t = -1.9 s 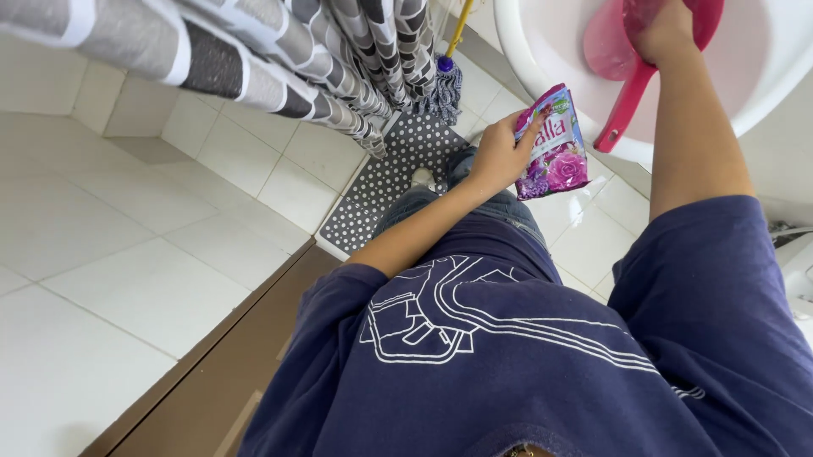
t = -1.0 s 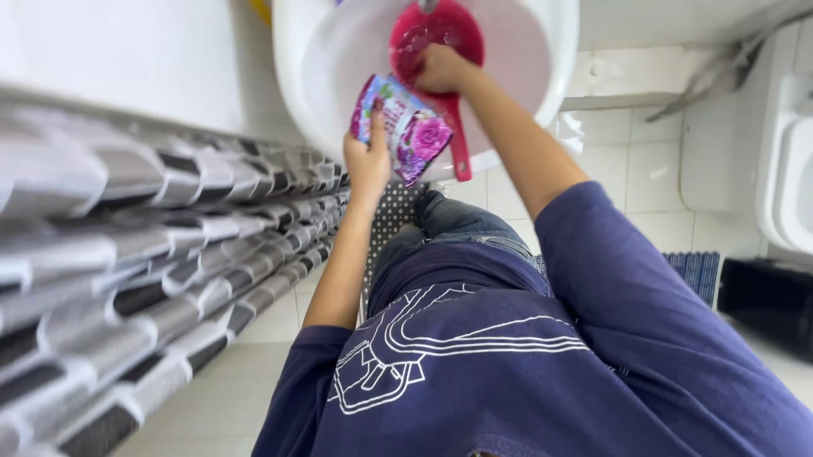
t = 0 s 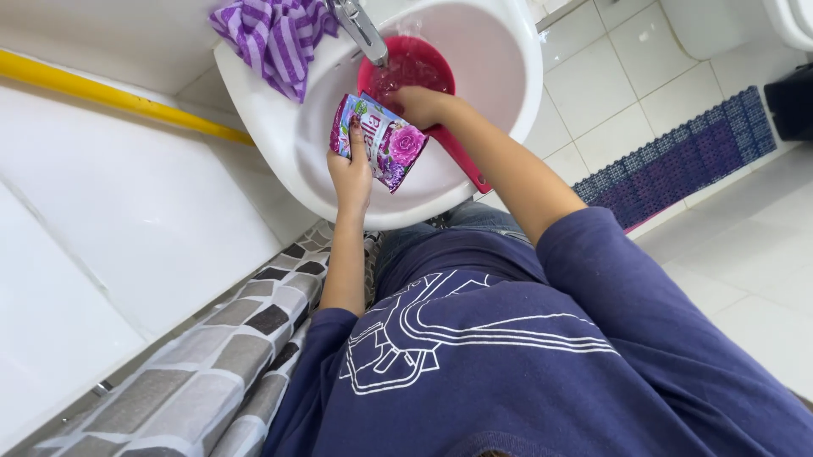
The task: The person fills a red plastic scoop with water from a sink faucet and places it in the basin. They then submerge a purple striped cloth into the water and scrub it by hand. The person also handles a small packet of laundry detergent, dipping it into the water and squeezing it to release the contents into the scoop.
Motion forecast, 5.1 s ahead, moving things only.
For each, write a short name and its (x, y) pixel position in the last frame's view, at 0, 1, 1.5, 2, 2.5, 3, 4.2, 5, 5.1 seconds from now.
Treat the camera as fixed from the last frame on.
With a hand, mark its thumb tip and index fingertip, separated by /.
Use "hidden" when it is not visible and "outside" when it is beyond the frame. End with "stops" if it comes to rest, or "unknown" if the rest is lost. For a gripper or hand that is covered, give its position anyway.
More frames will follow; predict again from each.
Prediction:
purple detergent packet: (379, 140) (360, 127) (379, 136) (394, 120) (401, 95) (402, 103) (400, 131) (409, 130) (410, 126)
left hand: (355, 125)/(363, 123) (346, 111)/(352, 109) (369, 117)/(372, 114) (383, 99)/(382, 97) (388, 107)/(394, 104) (392, 116)/(390, 97) (387, 139)/(383, 127) (382, 119)/(388, 136) (382, 120)/(388, 139)
right hand: (394, 125)/(380, 110) (409, 88)/(410, 88) (394, 69)/(404, 94) (397, 130)/(393, 104) (411, 102)/(410, 92) (404, 117)/(396, 104) (394, 122)/(392, 122) (400, 122)/(403, 122) (402, 113)/(404, 114)

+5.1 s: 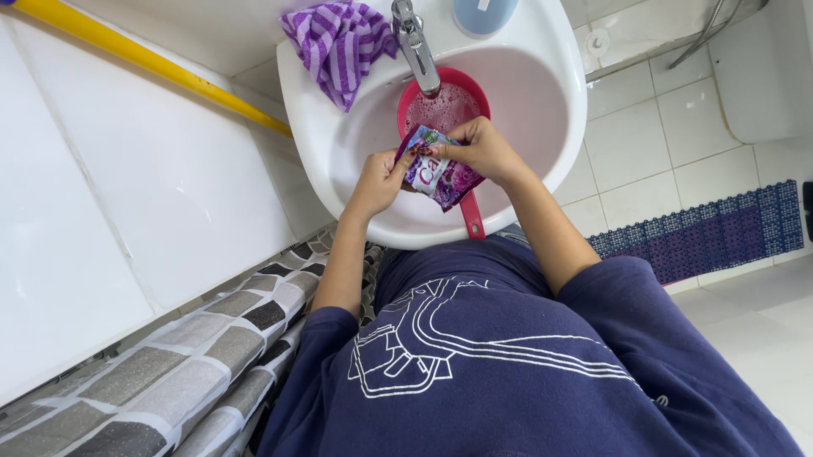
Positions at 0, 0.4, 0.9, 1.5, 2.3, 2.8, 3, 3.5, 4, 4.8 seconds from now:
purple detergent packet: (437, 166) (434, 177) (433, 180) (437, 178) (448, 152) (447, 157) (449, 158) (446, 160) (453, 178) (371, 181)
left hand: (412, 155)/(414, 172) (412, 166)/(410, 164) (410, 167)/(413, 166) (417, 164)/(419, 172) (426, 132)/(421, 149) (422, 133)/(422, 150) (422, 137)/(429, 157) (423, 139)/(430, 156) (424, 156)/(430, 174) (361, 167)/(377, 184)
right hand: (433, 155)/(434, 155) (433, 170)/(430, 163) (435, 168)/(435, 166) (434, 165)/(435, 167) (439, 130)/(441, 140) (437, 138)/(435, 142) (437, 137)/(434, 139) (433, 130)/(433, 134) (438, 124)/(433, 118) (438, 127)/(432, 114)

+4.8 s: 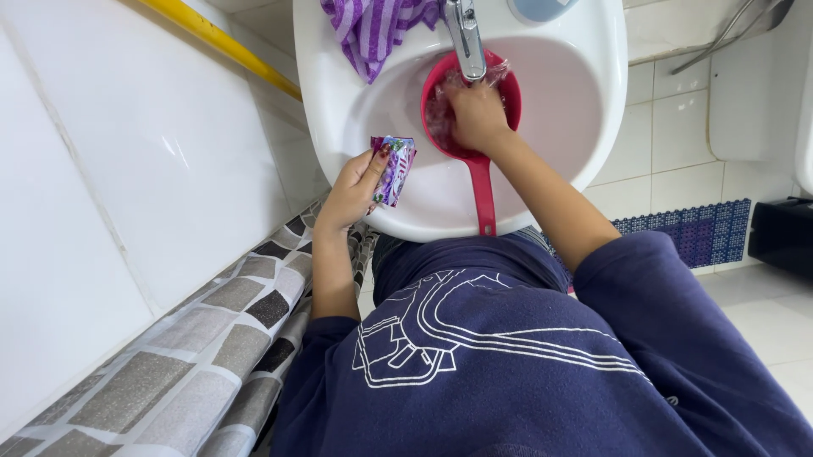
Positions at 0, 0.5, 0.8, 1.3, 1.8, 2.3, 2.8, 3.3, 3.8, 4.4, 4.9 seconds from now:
purple detergent packet: (391, 169) (392, 165) (391, 170) (396, 167) (400, 165) (402, 164) (399, 166) (398, 164) (398, 164) (398, 161) (400, 127)
left hand: (383, 153)/(396, 172) (384, 149)/(395, 167) (385, 149)/(397, 166) (392, 149)/(403, 163) (395, 147)/(405, 162) (400, 148)/(406, 163) (396, 147)/(403, 163) (396, 147)/(403, 163) (397, 147)/(402, 163) (397, 146)/(397, 161) (386, 120)/(380, 119)
right hand: (460, 111)/(454, 95) (451, 150)/(435, 120) (459, 122)/(457, 104) (454, 142)/(439, 123) (448, 135)/(442, 125) (446, 124)/(438, 118) (447, 121)/(448, 108) (451, 114)/(453, 101) (455, 132)/(437, 110) (465, 141)/(447, 132) (461, 139)/(448, 127)

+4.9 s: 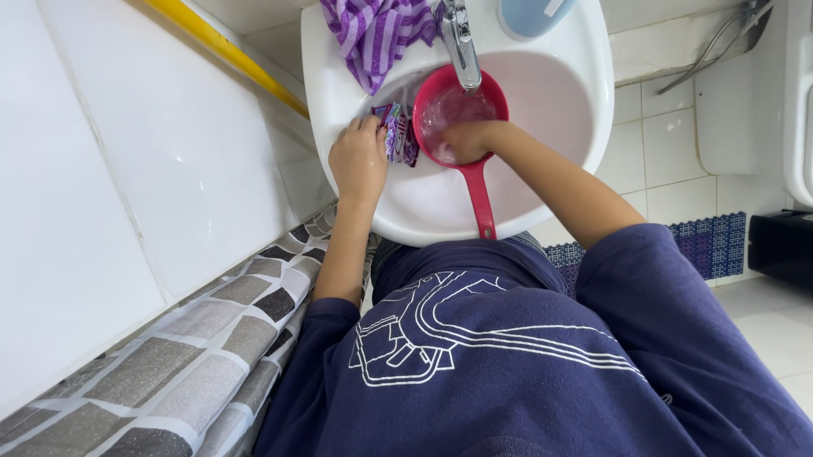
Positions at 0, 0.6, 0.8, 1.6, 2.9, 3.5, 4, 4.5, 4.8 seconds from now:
purple striped cloth: (377, 33) (388, 27) (389, 27) (470, 106) (445, 125) (450, 130) (443, 123) (445, 127) (445, 137)
left hand: (383, 128)/(378, 127) (382, 54)/outside (369, 46)/outside (450, 119)/(445, 75) (421, 100)/(439, 100) (428, 97)/(445, 97) (432, 98)/(450, 99) (433, 95)/(443, 99) (433, 98)/(450, 100)
right hand: (455, 150)/(442, 139) (461, 155)/(452, 150) (454, 148)/(445, 142) (490, 105)/(494, 73) (447, 111)/(457, 109) (444, 127)/(446, 123) (439, 115)/(445, 115) (454, 136)/(455, 129) (431, 157)/(437, 141)

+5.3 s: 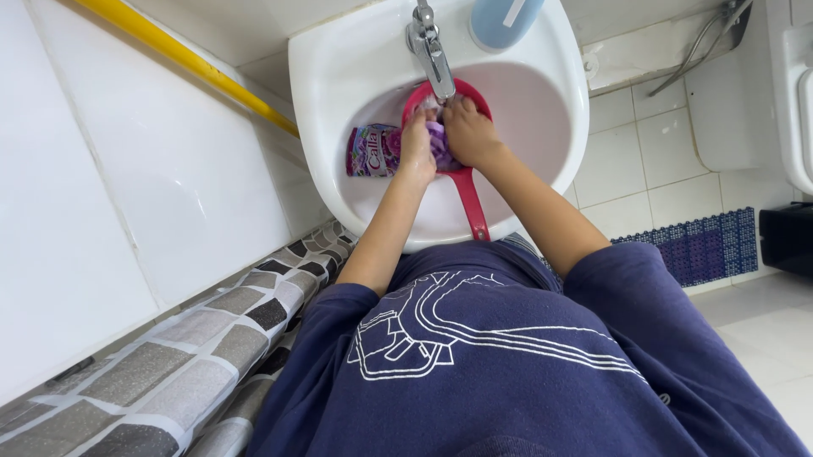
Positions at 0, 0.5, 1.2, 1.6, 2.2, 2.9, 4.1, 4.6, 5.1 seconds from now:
purple detergent packet: (373, 150) (373, 150) (373, 150) (373, 150) (373, 150) (373, 150) (373, 150) (373, 150) (399, 161)
left hand: (420, 109)/(433, 111) (414, 119)/(432, 116) (418, 114)/(426, 110) (415, 115)/(436, 117) (434, 121)/(445, 119) (421, 116)/(436, 115) (428, 117)/(435, 118) (419, 116)/(433, 124) (392, 156)/(373, 134)
right hand: (448, 127)/(446, 119) (430, 148)/(436, 134) (439, 121)/(438, 114) (429, 143)/(434, 136) (431, 129)/(442, 131) (437, 154)/(433, 127) (444, 154)/(447, 148) (429, 146)/(437, 140) (441, 178)/(439, 160)

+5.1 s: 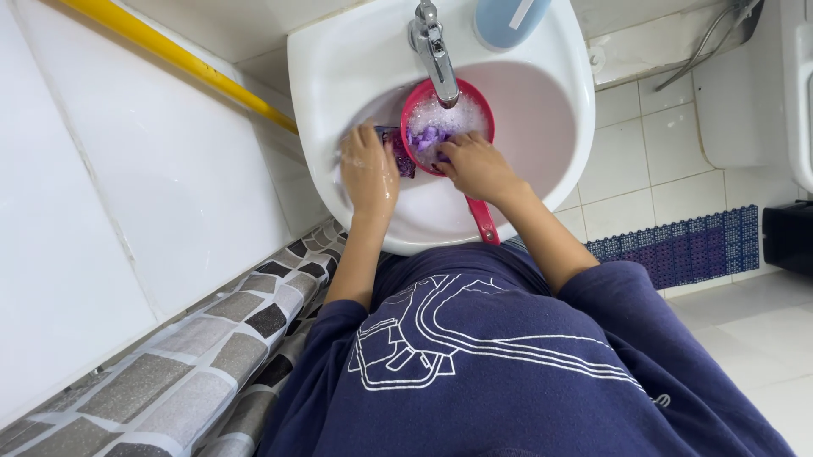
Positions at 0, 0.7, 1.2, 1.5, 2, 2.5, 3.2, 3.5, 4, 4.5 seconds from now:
purple detergent packet: (398, 150) (394, 163) (365, 97) (354, 39) (333, 24) stops
red plastic scoop: (448, 131) (448, 131) (448, 131) (448, 131) (448, 131) (448, 131) (441, 128) (445, 141) (520, 192) (628, 248)
purple striped cloth: (433, 142) (432, 132) (434, 142) (435, 148) (427, 146) (426, 143) (426, 140) (426, 139) (495, 167) (564, 206)
left hand: (391, 145)/(371, 122) (381, 174)/(373, 151) (353, 78)/(345, 68) (342, 36)/(343, 19) (371, 89)/(349, 42) (438, 155)/(421, 163) (421, 153)/(452, 179) (417, 167)/(432, 199) (468, 201)/(460, 238) (559, 243)/(529, 271)
right hand: (441, 168)/(439, 150) (430, 158)/(432, 123) (421, 157)/(439, 151) (434, 152)/(433, 130) (434, 152)/(430, 139) (432, 155)/(441, 143) (423, 154)/(432, 134) (423, 160)/(438, 156) (473, 179)/(491, 160) (562, 231)/(572, 198)

